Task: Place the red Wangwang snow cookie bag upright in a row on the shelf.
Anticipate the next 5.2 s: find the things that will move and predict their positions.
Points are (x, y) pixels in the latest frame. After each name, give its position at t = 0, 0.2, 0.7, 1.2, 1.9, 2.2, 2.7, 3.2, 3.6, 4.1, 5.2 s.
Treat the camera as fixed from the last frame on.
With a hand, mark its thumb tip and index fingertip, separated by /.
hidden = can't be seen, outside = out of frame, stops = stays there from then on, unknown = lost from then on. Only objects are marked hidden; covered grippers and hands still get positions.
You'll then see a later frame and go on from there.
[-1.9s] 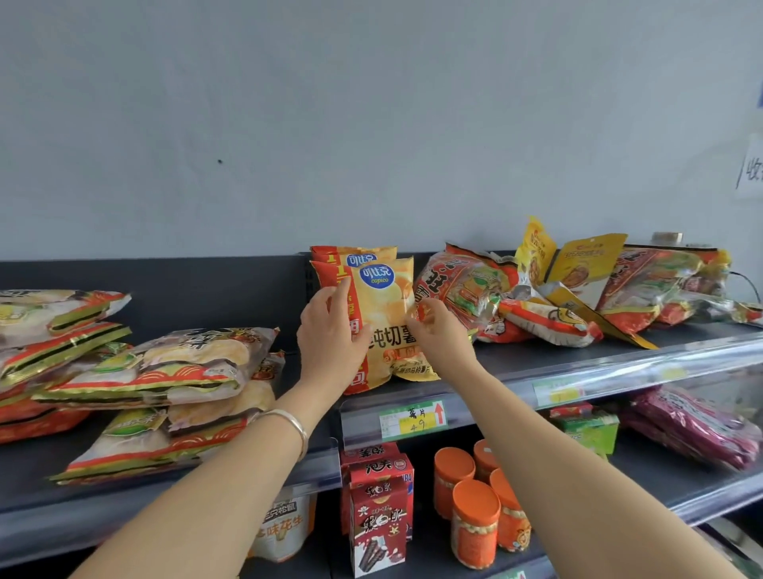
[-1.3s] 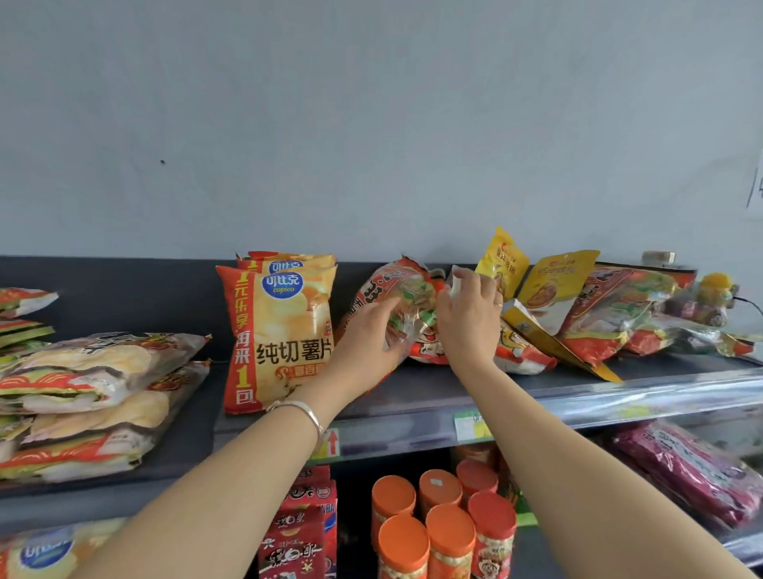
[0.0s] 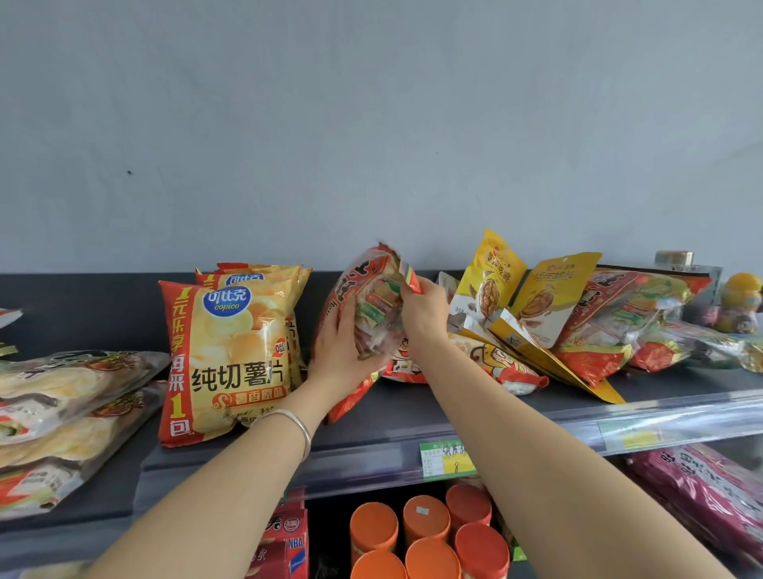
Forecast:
red Wangwang snow cookie bag: (370, 316) (394, 280) (470, 301) (402, 249) outside outside outside outside outside outside outside
left hand: (397, 344)/(349, 287) (420, 312)/(374, 263) (383, 291)/(319, 283) (358, 233)/(317, 233) outside outside unknown
right hand: (410, 284)/(394, 295) (448, 258)/(436, 252) (569, 269)/(555, 264) (479, 221)/(491, 275) outside/(38, 264) outside outside outside outside outside outside

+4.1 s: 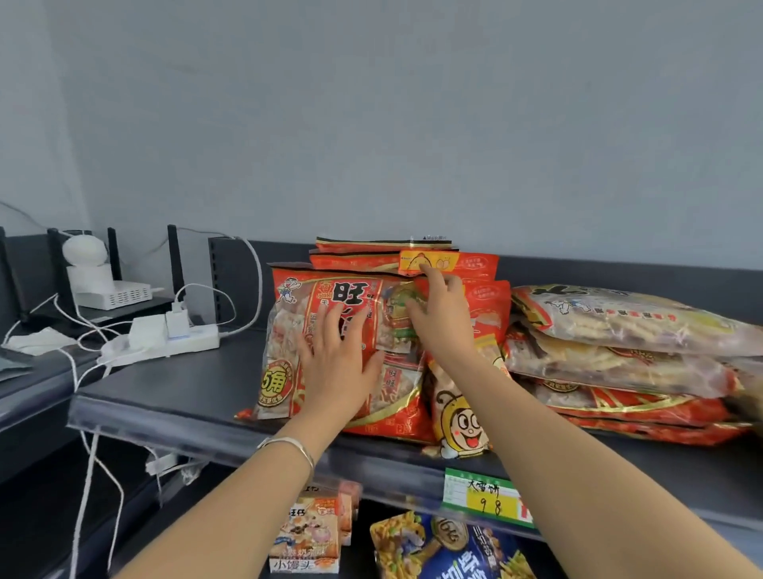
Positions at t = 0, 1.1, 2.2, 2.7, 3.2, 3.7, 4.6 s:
Wangzai mini bun bag with bee cartoon: (471, 370) (470, 376) (471, 385) (472, 370) (479, 361) (473, 360) (521, 340)
Wangzai mini bun bag with cow cartoon: (463, 270) (463, 270) (445, 274) (441, 264) (457, 241) (452, 247) (490, 216)
left hand: (381, 346)/(363, 300) (439, 344)/(424, 305) (428, 251)/(422, 244) (424, 253)/(415, 251) (430, 220)/(431, 221) (432, 224)/(436, 232) (463, 230)/(478, 259)
right hand: (411, 297)/(424, 260) (452, 333)/(463, 294) (452, 290)/(452, 284) (460, 260)/(453, 261) (482, 255)/(481, 255) (475, 247)/(472, 251) (540, 224)/(532, 229)

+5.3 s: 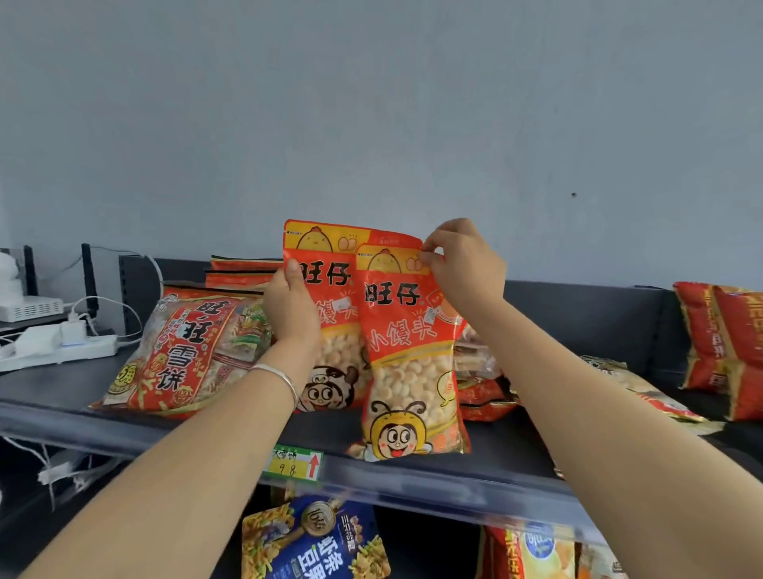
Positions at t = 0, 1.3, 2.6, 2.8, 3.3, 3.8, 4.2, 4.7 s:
Wangzai mini bun bag with bee cartoon: (409, 352) (450, 357) outside outside outside outside outside outside
Wangzai mini bun bag with cow cartoon: (330, 316) (363, 345) outside outside outside outside outside outside
left hand: (288, 255)/(307, 280) (378, 374)/(355, 352) outside outside outside outside outside outside
right hand: (424, 248)/(424, 252) (430, 356)/(484, 326) outside outside outside outside outside outside

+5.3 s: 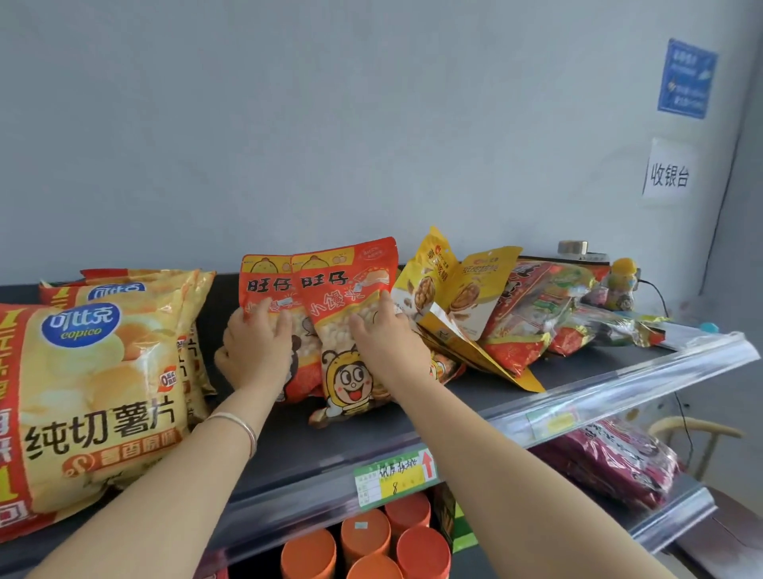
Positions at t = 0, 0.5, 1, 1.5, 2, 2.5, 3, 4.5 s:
red Wangwang snow cookie bag: (536, 313) (536, 313) (536, 313) (546, 308) (546, 303) (587, 293) (570, 290) hidden
Wangzai mini bun bag with cow cartoon: (280, 325) (260, 338) stops
yellow walnut snack pouch: (479, 290) (479, 290) (477, 291) (484, 283) (479, 285) (479, 285) (486, 324) hidden
left hand: (281, 309)/(266, 298) (363, 312)/(361, 298) (445, 296)/(449, 277) (510, 322)/(513, 296) (482, 337)/(495, 305) (497, 288)/(478, 298) (480, 256)/(451, 258) unknown
right hand: (356, 310)/(386, 285) (403, 305)/(397, 327) (499, 298)/(514, 282) (550, 285)/(607, 271) (540, 291)/(600, 259) (624, 281)/(682, 265) (613, 282)/(643, 273) outside

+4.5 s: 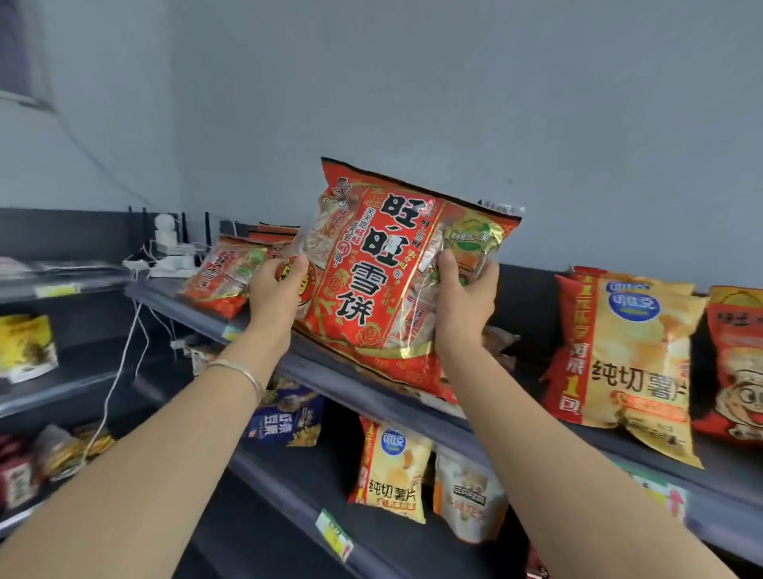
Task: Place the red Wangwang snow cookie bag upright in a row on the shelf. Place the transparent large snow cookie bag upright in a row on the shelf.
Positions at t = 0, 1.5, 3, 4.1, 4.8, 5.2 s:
red Wangwang snow cookie bag: (391, 275) (251, 264) (303, 249) stops
transparent large snow cookie bag: hidden hidden (427, 329) (426, 317) (471, 252) (481, 292)
left hand: (302, 251)/(292, 253) (236, 266)/(223, 249) (362, 279)/(367, 266) (429, 314)/(438, 292) (453, 266)/(433, 240) (451, 294)/(449, 283)
right hand: (447, 253)/(466, 253) (286, 250)/(306, 229) (379, 278)/(382, 259) (451, 309)/(504, 293) (495, 274)/(523, 248) (503, 298)/(526, 296)

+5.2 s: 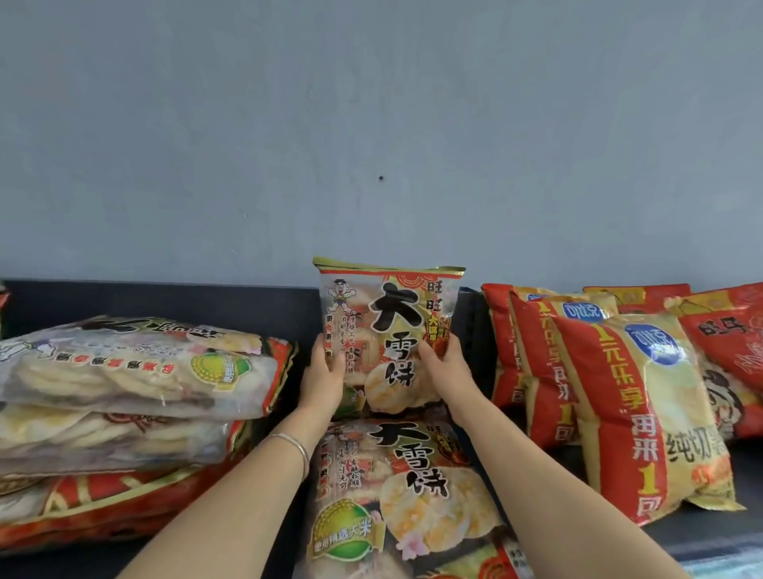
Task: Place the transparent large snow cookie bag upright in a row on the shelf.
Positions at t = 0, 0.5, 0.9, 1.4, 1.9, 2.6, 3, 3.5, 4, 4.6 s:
transparent large snow cookie bag: (387, 338) (385, 339) (388, 341) (388, 272) stops
transparent large snow cookie bag: (399, 501) (399, 501) (399, 501) (403, 505) (415, 460) (397, 380) (401, 374) (394, 372) (407, 379) (383, 394)
transparent large snow cookie bag: (137, 368) (137, 368) (137, 368) (137, 368) (137, 368) (137, 368) (137, 368) (137, 368) (137, 368) (161, 373)
left hand: (340, 349)/(324, 329) (339, 378)/(303, 349) (358, 403)/(316, 368) (369, 461)/(331, 434) (366, 395)/(334, 355) (354, 422)/(310, 370) (356, 427)/(326, 365) (348, 444)/(312, 377) (359, 450)/(350, 394) (158, 366)/(155, 310)
right hand: (420, 341)/(436, 329) (422, 361)/(447, 351) (431, 400)/(462, 382) (439, 461)/(469, 433) (444, 404)/(462, 396) (436, 351)/(455, 333) (436, 375)/(456, 373) (421, 425)/(471, 382) (421, 419)/(440, 376) (239, 351)/(282, 333)

